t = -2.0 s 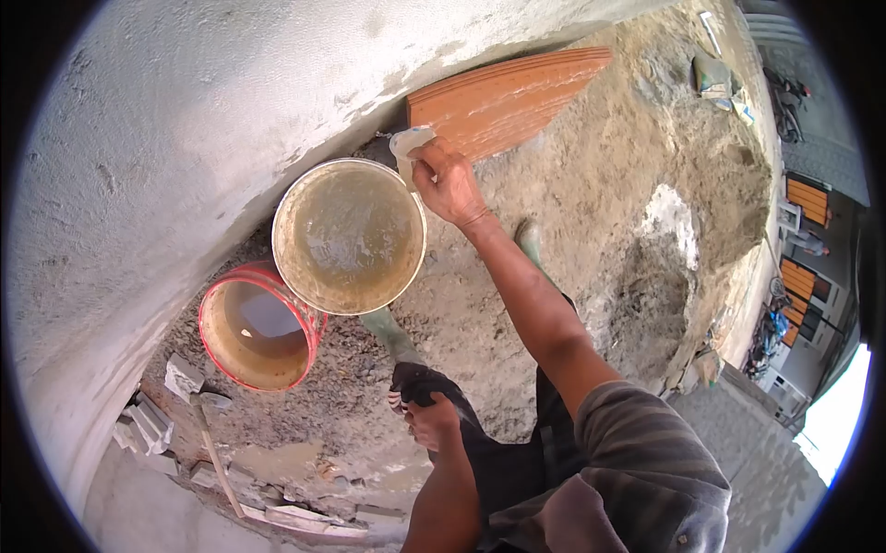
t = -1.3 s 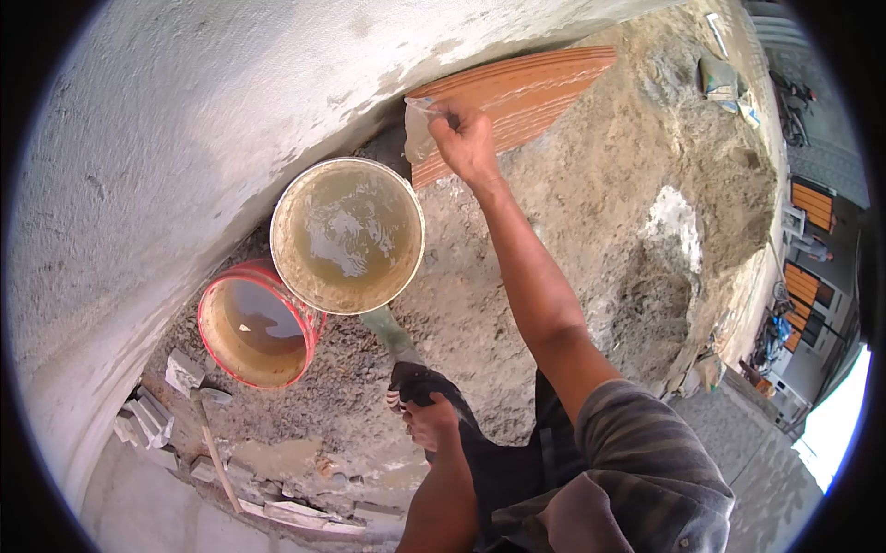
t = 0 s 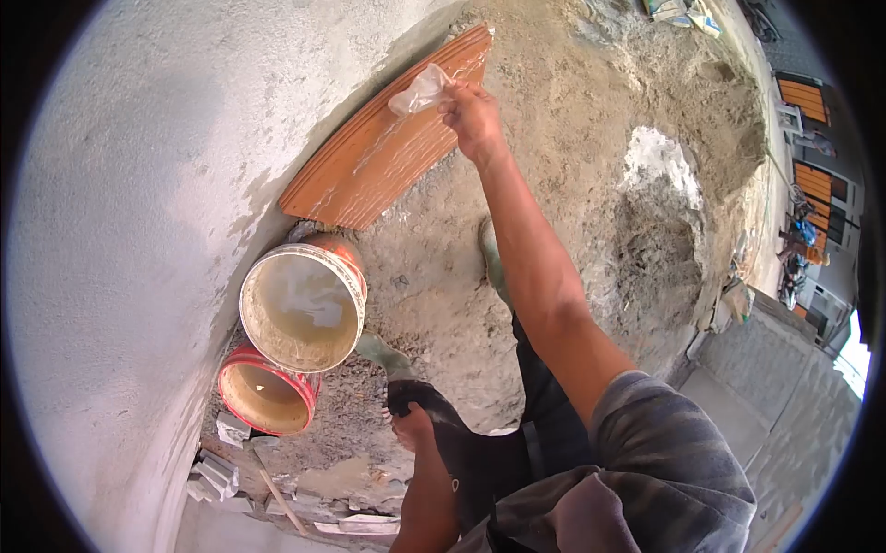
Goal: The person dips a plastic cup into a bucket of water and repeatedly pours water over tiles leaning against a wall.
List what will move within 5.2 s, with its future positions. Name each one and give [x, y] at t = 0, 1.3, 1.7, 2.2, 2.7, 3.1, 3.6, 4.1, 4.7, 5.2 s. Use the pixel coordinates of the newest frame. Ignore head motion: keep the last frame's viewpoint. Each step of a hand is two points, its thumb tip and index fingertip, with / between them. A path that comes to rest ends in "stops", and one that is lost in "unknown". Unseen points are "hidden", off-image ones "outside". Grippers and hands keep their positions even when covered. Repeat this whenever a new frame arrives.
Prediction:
clear plastic cup: [425, 90] [284, 297] [299, 233] [316, 193] [301, 213] [340, 170] [400, 108] [468, 53] [373, 151] [297, 288]
left hand: [411, 404]/[396, 416] [421, 393]/[402, 399] [419, 386]/[403, 394] [422, 394]/[400, 397] [420, 394]/[399, 398] [422, 392]/[401, 397] [423, 390]/[402, 394] [420, 387]/[399, 392] [414, 383]/[394, 389] [413, 394]/[397, 399]
right hand: [444, 91]/[441, 90] [297, 319]/[295, 309] [303, 261]/[309, 232] [316, 211]/[314, 189] [303, 224]/[296, 204] [339, 182]/[337, 155] [398, 119]/[403, 87] [453, 58]/[469, 35] [373, 170]/[383, 137] [308, 284]/[312, 277]

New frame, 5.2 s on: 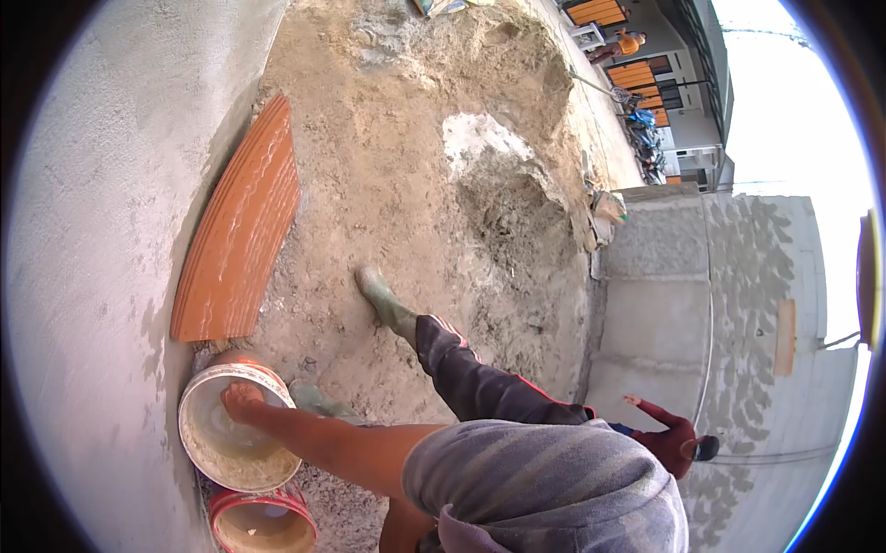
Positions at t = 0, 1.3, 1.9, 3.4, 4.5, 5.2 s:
clear plastic cup: [226, 412] [200, 351] [192, 334] [263, 154] [239, 408] [213, 405]
right hand: [232, 403]/[232, 396] [215, 369]/[210, 354] [202, 346]/[196, 323] [256, 149]/[268, 132] [258, 413]/[256, 408] [230, 414]/[219, 404]

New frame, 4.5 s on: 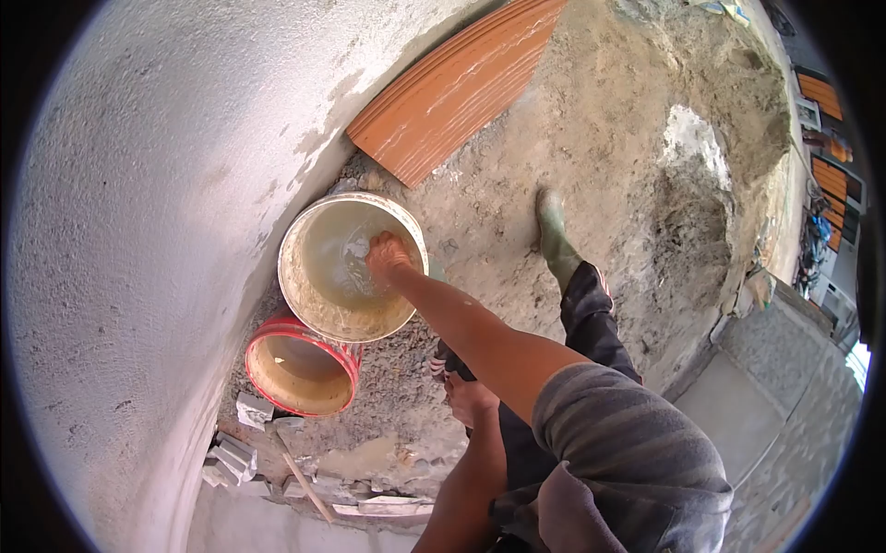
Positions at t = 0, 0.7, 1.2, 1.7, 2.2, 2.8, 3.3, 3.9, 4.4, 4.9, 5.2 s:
clear plastic cup: [363, 247] [353, 225] [370, 163] [363, 155] [382, 136] [437, 86] [476, 55] [503, 34] [553, 1] [404, 216] [350, 253]
left hand: [481, 370]/[453, 374] [474, 372]/[451, 375] [478, 370]/[454, 374] [480, 369]/[456, 372] [482, 366]/[456, 370] [483, 359]/[457, 364] [485, 357]/[458, 361] [484, 353]/[459, 358] [485, 350]/[459, 355] [480, 359]/[457, 364] [478, 367]/[456, 372]
right hand: [381, 262]/[380, 257] [367, 245]/[363, 228] [374, 184]/[379, 156] [369, 172]/[374, 141] [386, 150]/[393, 118] [439, 97]/[449, 68] [479, 65]/[491, 38] [504, 41]/[523, 6] [547, 2]/outside [414, 222]/[404, 190] [353, 259]/[341, 245]

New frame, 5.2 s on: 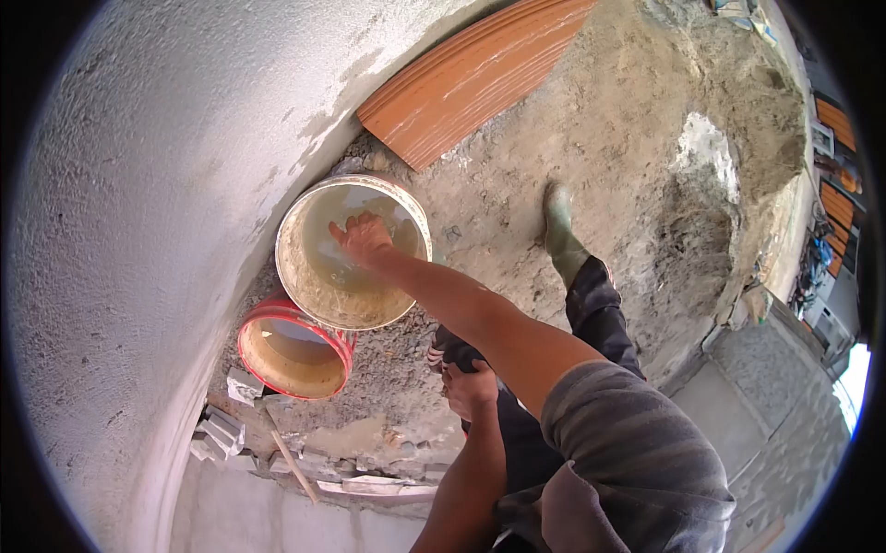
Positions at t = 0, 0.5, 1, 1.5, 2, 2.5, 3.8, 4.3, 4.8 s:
clear plastic cup: [352, 238] [335, 256] [375, 145] [379, 134] [427, 91] [487, 53] [366, 228] [383, 208] [366, 200]
left hand: [475, 363]/[452, 366] [468, 365]/[445, 367] [470, 363]/[445, 365] [473, 364]/[449, 366] [476, 362]/[451, 364] [479, 358]/[455, 361] [462, 377]/[447, 382] [464, 386]/[459, 389] [464, 388]/[457, 388]
right hand: [354, 244]/[342, 229] [354, 259]/[338, 252] [386, 174]/[385, 151] [385, 154]/[394, 122] [431, 109]/[446, 78] [485, 62]/[505, 34] [377, 227]/[365, 221] [390, 211]/[389, 197] [387, 218]/[377, 200]

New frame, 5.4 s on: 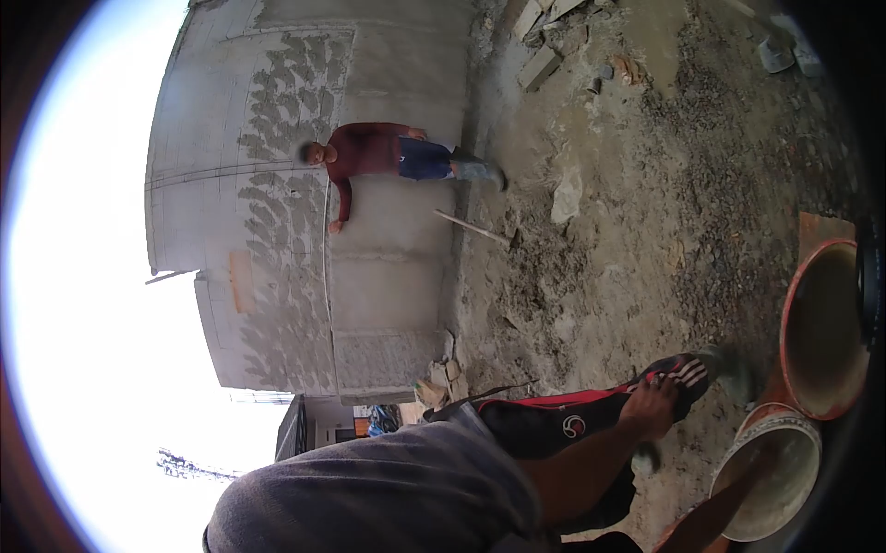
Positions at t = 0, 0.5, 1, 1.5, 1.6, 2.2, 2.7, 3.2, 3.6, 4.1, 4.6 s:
clear plastic cup: [773, 456] [771, 457] [762, 499] outside outside outside outside outside outside outside outside
left hand: [666, 414]/[670, 390] [669, 416]/[673, 389] [659, 436]/[674, 407] [651, 445]/[670, 420] [652, 447]/[672, 422] [652, 444]/[672, 422] [649, 446]/[669, 424] [650, 448]/[670, 428] [650, 452]/[670, 432] [650, 451]/[669, 432] [653, 449]/[672, 425]
right hand: [773, 442]/[781, 449] [769, 447]/[778, 470] [762, 481]/[772, 509] outside outside outside outside outside outside outside outside

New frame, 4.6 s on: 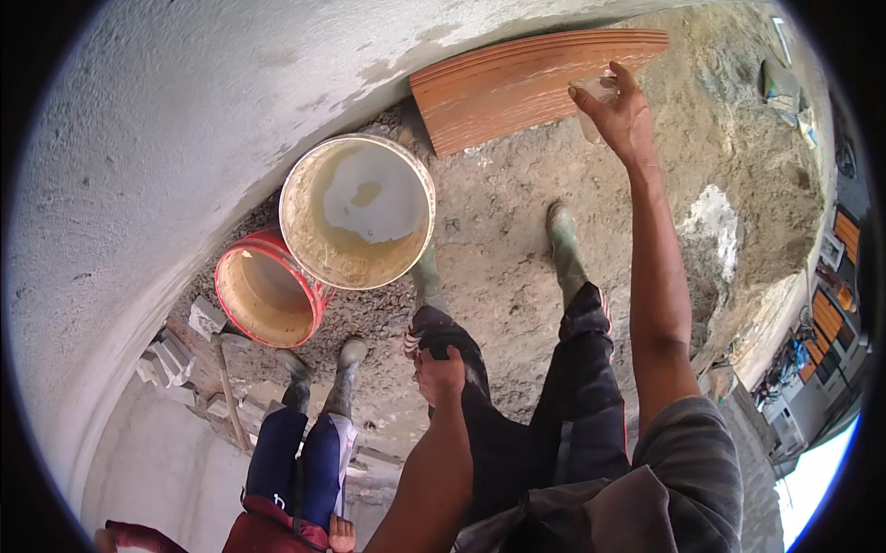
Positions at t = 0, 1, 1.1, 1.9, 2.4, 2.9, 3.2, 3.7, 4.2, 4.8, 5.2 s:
clear plastic cup: [595, 105] [342, 197] [356, 183] [686, 48] [668, 43] [577, 37] [514, 51] [350, 216] [361, 230] [630, 82] [697, 53]
left hand: [451, 350]/[426, 351] [437, 358]/[417, 358] [439, 357]/[419, 358] [459, 350]/[433, 350] [459, 349]/[431, 350] [453, 353]/[427, 354] [447, 356]/[423, 358] [439, 360]/[419, 361] [439, 364]/[419, 364] [460, 357]/[436, 358] [472, 348]/[443, 351]
right hand: [569, 90]/[609, 63] [354, 219]/[345, 175] [360, 209]/[358, 155] [678, 53]/[698, 37] [666, 51]/[678, 25] [586, 55]/[583, 13] [531, 58]/[519, 30] [369, 224]/[350, 196] [367, 237]/[358, 218] [607, 95]/[635, 69] [682, 58]/[706, 44]

